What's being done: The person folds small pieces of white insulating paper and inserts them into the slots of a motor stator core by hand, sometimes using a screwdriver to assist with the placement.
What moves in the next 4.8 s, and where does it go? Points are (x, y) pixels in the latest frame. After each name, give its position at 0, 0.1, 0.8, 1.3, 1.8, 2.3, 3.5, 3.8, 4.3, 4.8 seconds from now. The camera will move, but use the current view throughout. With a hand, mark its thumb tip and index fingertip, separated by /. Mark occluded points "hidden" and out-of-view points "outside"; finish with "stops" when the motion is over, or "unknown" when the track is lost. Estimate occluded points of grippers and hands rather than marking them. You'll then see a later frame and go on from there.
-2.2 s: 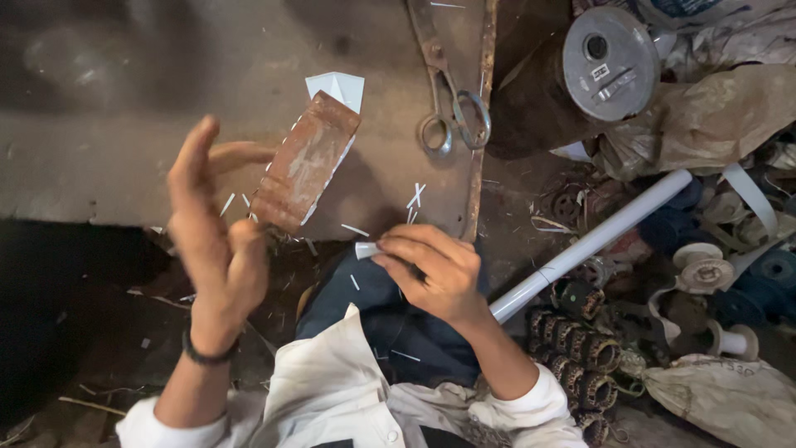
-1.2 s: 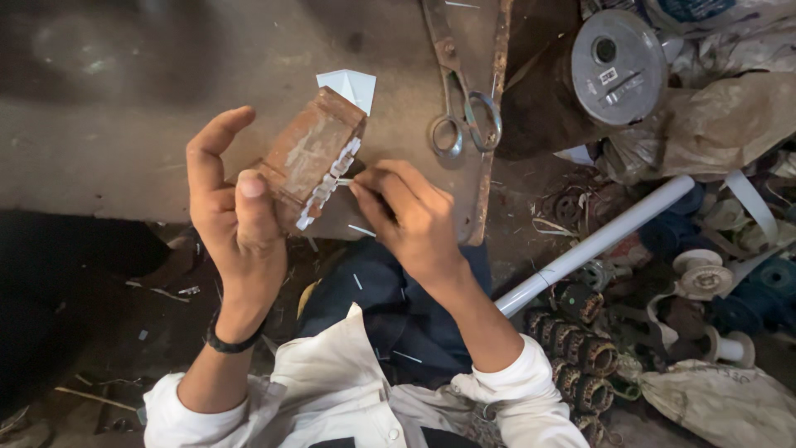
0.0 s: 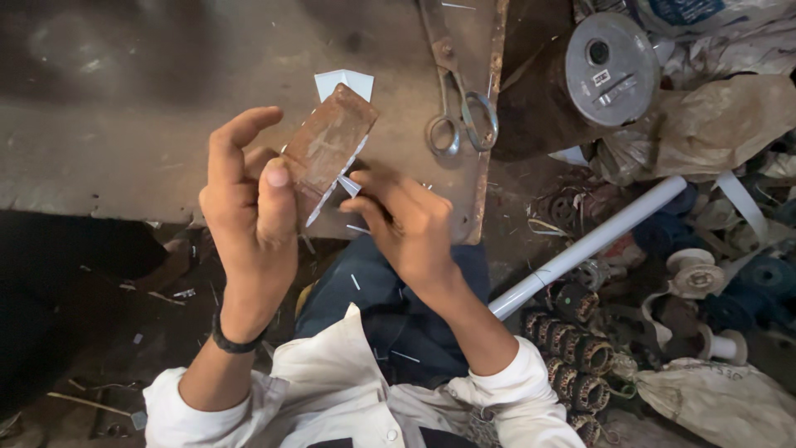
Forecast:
rusty stator core with white label and paper-lined slots: (323, 152) (327, 152) (329, 150) (295, 147) (306, 172) (298, 174) (302, 178) (302, 178) (303, 173) (325, 156)
white insulating paper square: (327, 83) (327, 83) (327, 83) (327, 83) (327, 83) (368, 135) (397, 285) (384, 283) (381, 242) (350, 187)
left hand: (280, 159)/(270, 119) (289, 153)/(280, 126) (284, 154)/(278, 192) (227, 137)/(265, 168) (246, 196)/(271, 141) (234, 206)/(246, 136) (379, 287)/(384, 282) (364, 279)/(368, 275) (259, 228)/(269, 185) (308, 158)/(275, 190)
right hand: (349, 200)/(360, 175) (354, 198)/(367, 174) (345, 177)/(371, 155) (340, 175)/(370, 161) (380, 143)/(349, 103) (380, 183)/(376, 154) (418, 275)/(412, 273) (404, 278)/(395, 265) (394, 241)/(401, 234) (362, 195)/(370, 187)

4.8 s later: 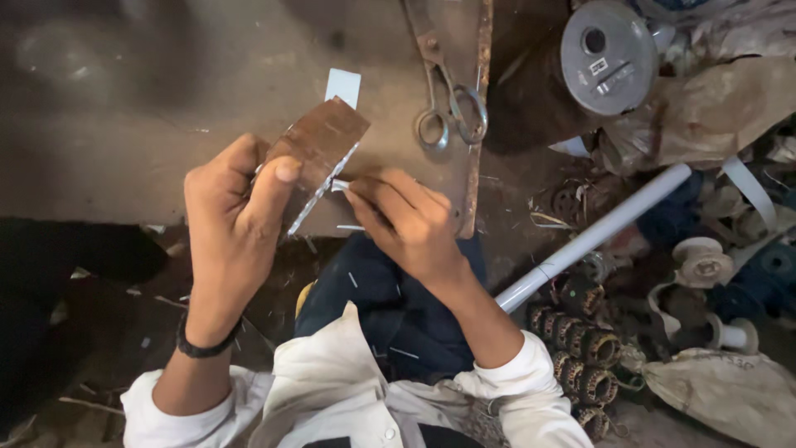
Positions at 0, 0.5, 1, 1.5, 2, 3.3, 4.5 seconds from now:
rusty stator core with white label and paper-lined slots: (313, 156) (325, 154) (327, 145) (307, 161) (342, 136) (356, 122) (345, 116)
white insulating paper square: (343, 87) (343, 87) (343, 87) (343, 87) (380, 240) (383, 265) (373, 147)
left hand: (294, 157)/(263, 190) (311, 144)/(289, 150) (319, 128)/(292, 102) (289, 170)/(246, 106) (336, 87)/(300, 47) (373, 270)/(380, 268) (313, 134)/(277, 67)
right hand: (352, 194)/(359, 185) (345, 201)/(360, 175) (345, 170)/(382, 139) (369, 153)/(352, 116) (408, 250)/(400, 248) (406, 254)/(402, 248) (381, 158)/(389, 145)

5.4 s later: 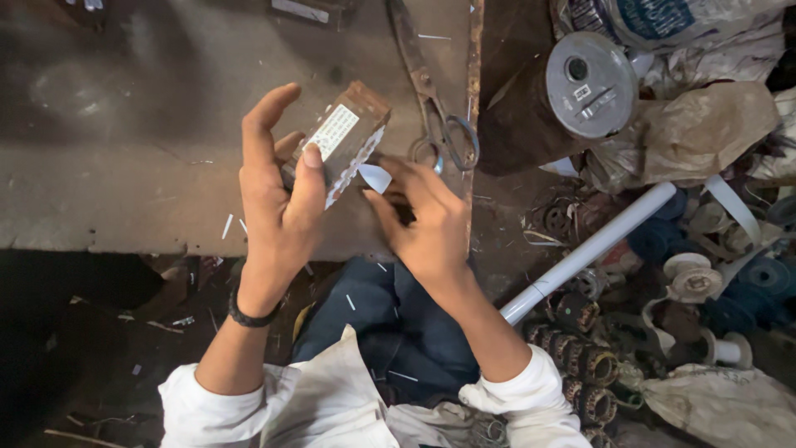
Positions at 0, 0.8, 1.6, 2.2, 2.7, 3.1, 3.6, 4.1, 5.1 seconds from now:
rusty stator core with white label and paper-lined slots: (340, 142) (341, 142) (335, 148) (337, 150) (338, 155) (338, 155) (338, 155) (343, 155) outside
rusty stator core with yellowish label: (64, 3) (64, 3) (64, 3) (64, 3) (64, 3) outside outside outside outside
left hand: (311, 152)/(289, 96) (309, 149)/(294, 92) (305, 162)/(290, 110) (200, 161)/(218, 146) outside outside outside outside outside
right hand: (370, 193)/(383, 161) (372, 177)/(389, 155) (387, 159)/(394, 117) (387, 149)/(396, 122) (389, 144)/(398, 122) (396, 142)/(403, 121) (411, 161)/(419, 147) (337, 204)/(342, 166) outside/(3, 47)

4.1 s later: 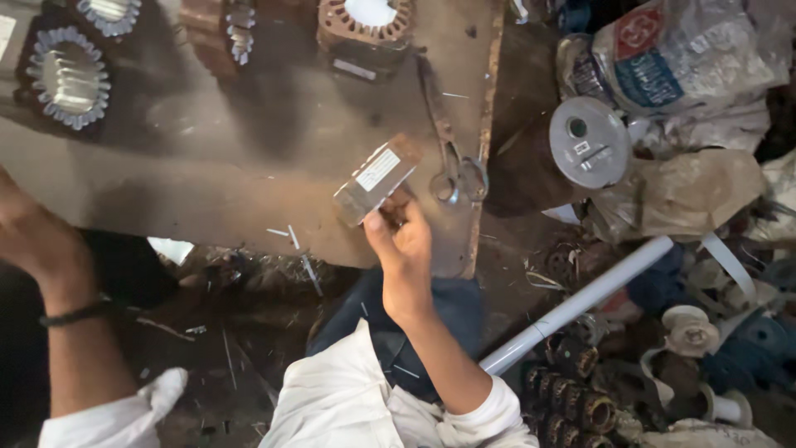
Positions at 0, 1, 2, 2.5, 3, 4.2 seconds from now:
rusty stator core with white label and paper-lined slots: (377, 179) (119, 50) (121, 31) (115, 22) stops
left hand: outside/(17, 144) outside/(19, 140) (2, 138)/(36, 146) (1, 141)/(36, 151) (6, 150)/(36, 158) outside/(24, 163)
right hand: (370, 218)/(374, 189) (109, 82)/(117, 79) outside/(118, 13) (91, 69)/(129, 45) (357, 250)/(370, 216) (421, 205)/(444, 177)

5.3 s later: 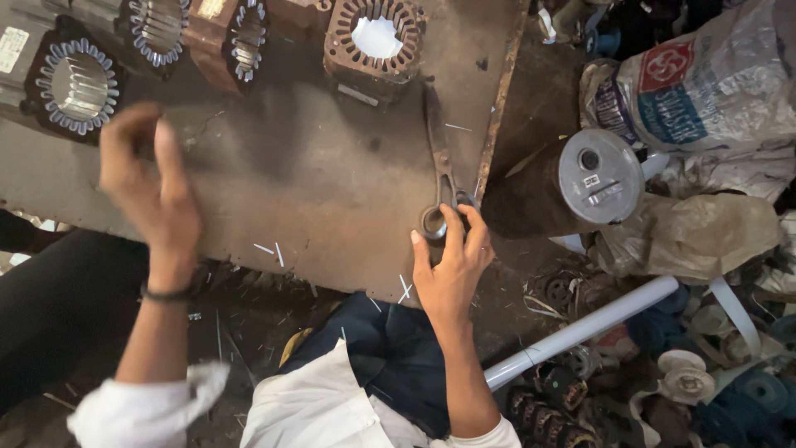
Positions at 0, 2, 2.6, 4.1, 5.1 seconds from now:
square stator core with empty slots and paper in its bore: (373, 52) (373, 52) (393, 44) (380, 43) (383, 47)

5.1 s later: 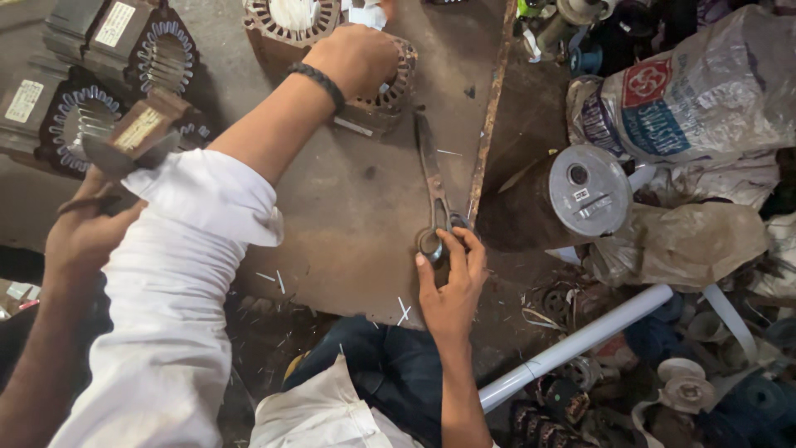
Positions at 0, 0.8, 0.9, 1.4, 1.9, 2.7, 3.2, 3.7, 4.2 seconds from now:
square stator core with empty slots and paper in its bore: (371, 87) (363, 138) (365, 138) (362, 140) (361, 141) (357, 136) stops
left hand: (367, 74)/(373, 69) (362, 128)/(368, 125) (358, 132)/(365, 126) (353, 141)/(359, 131) (352, 135)/(361, 135) (352, 144)/(358, 141) (355, 140)/(361, 134) (360, 148)/(364, 135) (365, 144)/(372, 124)

